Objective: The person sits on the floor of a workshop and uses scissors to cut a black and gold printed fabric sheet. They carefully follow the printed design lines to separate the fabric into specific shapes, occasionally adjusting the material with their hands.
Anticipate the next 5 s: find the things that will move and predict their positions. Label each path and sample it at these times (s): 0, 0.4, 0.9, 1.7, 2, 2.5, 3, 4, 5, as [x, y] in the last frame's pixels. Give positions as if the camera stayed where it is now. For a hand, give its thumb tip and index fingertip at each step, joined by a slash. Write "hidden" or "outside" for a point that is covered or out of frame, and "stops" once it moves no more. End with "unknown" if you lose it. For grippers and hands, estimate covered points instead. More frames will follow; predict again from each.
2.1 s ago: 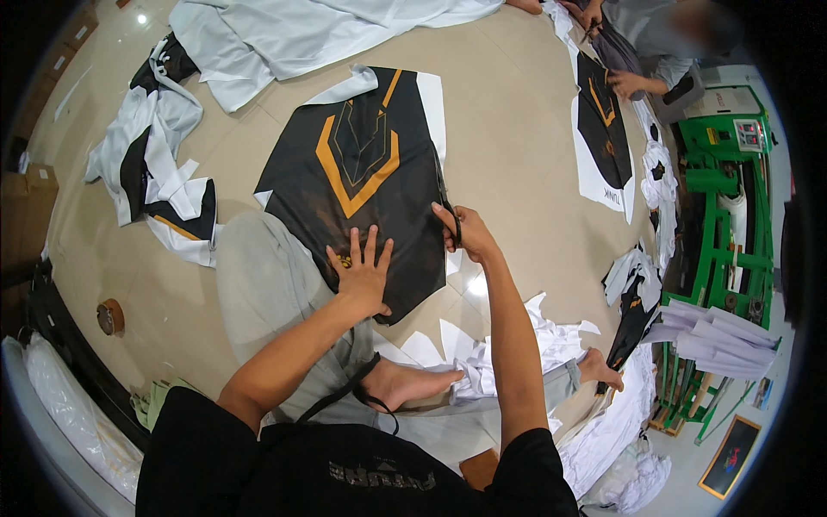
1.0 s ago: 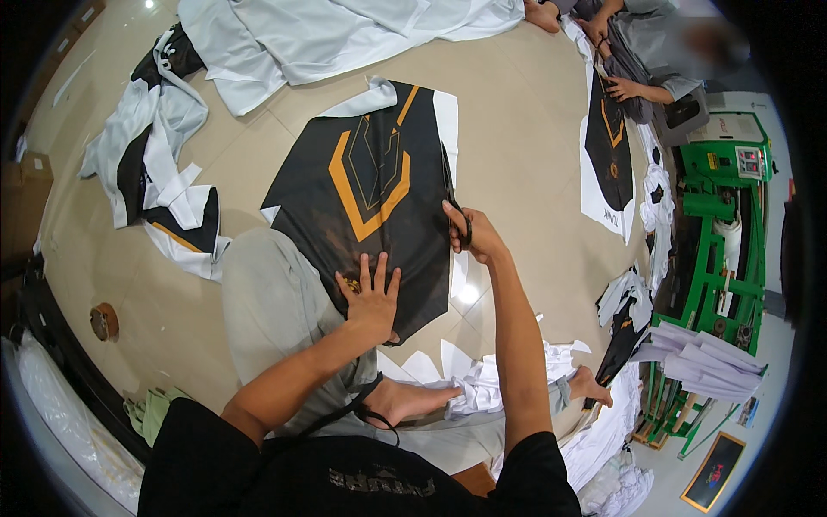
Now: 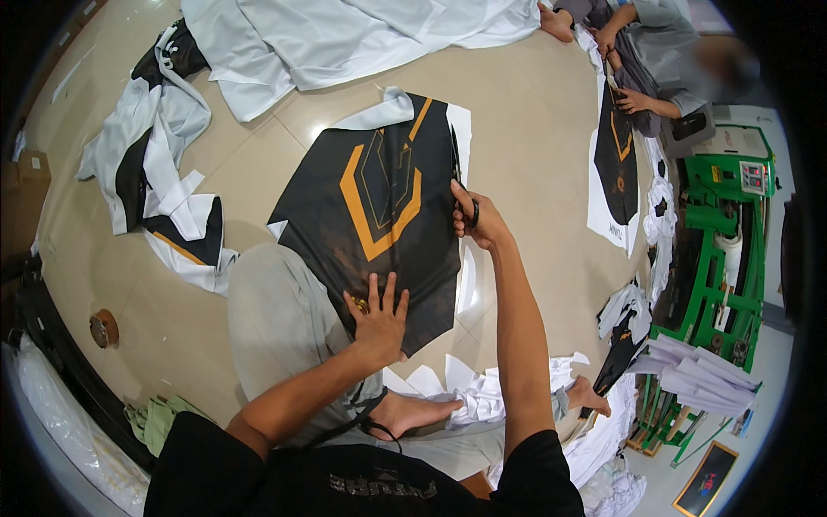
black scissors: [460, 180] [458, 167] [457, 160] [449, 150] [446, 149] [499, 270] [512, 386] [523, 411] [519, 421]
black and gold printed fabric panel: [377, 225] [377, 225] [377, 225] [377, 225] [377, 225] [390, 226] [361, 205] hidden hidden
long tapered white fabric strip: [463, 140] [463, 140] [463, 140] [463, 140] [463, 140] [502, 248] [544, 377] stops
large white fabric offcut: [491, 390] [491, 390] [491, 390] [491, 390] [491, 390] [491, 390] [491, 390] [533, 380] [542, 285]
right hand: [451, 183]/[460, 207] [452, 171]/[461, 196] [447, 162]/[459, 184] [441, 145]/[443, 174] [437, 142]/[440, 169] [493, 273]/[486, 291] [510, 384]/[495, 390] [526, 406]/[511, 408] [509, 417]/[503, 426]

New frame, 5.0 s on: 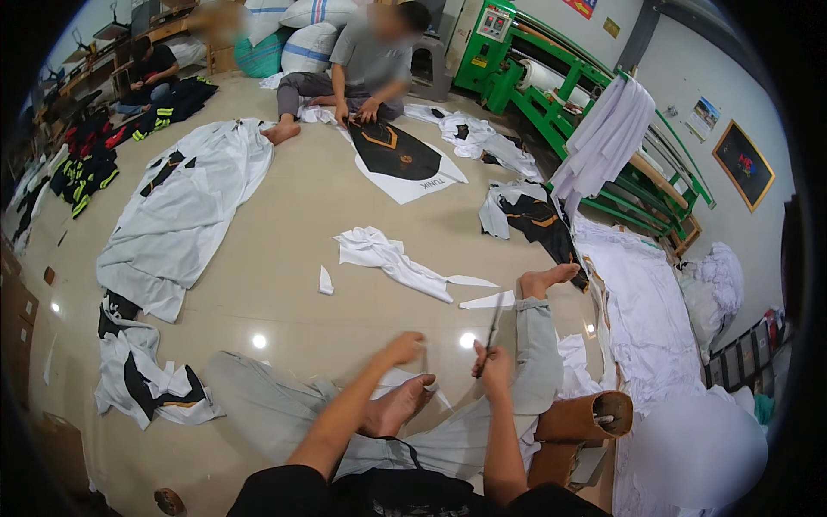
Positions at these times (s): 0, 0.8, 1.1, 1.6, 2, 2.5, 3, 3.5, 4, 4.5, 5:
black scissors: [490, 340] [450, 277] [454, 272] [472, 287] [485, 307] [457, 318] [465, 305] [482, 309] [493, 320] [495, 341] [524, 322]
large white fabric offcut: [390, 261] [390, 261] [390, 261] [390, 261] [390, 261] [390, 261] [390, 261] [390, 261] [390, 261] [390, 261] [394, 308]
pointed white fabric scrap: [398, 379] [398, 379] [398, 379] [398, 379] [398, 379] [401, 386] [418, 382] [381, 359] hidden hidden hidden
left hand: [427, 354]/[427, 346] [301, 321]/[286, 311] [303, 321]/[286, 306] [348, 299]/[325, 280] [428, 348]/[426, 326] [395, 366]/[398, 353] [391, 387]/[387, 379] [367, 347]/[360, 342] [392, 350]/[379, 337] [343, 337]/[309, 328] [399, 294]/[388, 283]
right hand: [477, 345]/[486, 356] [440, 287]/[451, 291] [444, 279]/[454, 283] [462, 289]/[474, 295] [472, 315]/[485, 321] [446, 324]/[457, 331] [451, 322]/[461, 327] [467, 322]/[471, 327] [481, 321]/[489, 323] [492, 332]/[493, 339] [523, 319]/[523, 318]

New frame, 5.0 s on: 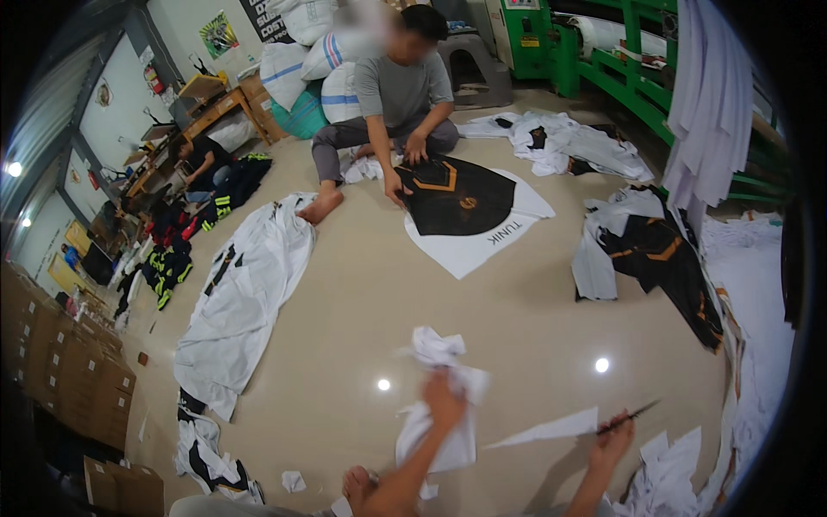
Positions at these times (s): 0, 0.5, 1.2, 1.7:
black scissors: [623, 419] [624, 409] [610, 397] [630, 407]
large white fabric offcut: [442, 420] [524, 428] stops
small crumpled white fabric scrap: [437, 345] [455, 336] [484, 308] [428, 334]
left hand: [459, 393]/[445, 380] [492, 349]/[483, 334] [522, 330]/[516, 314] [470, 323]/[442, 314]

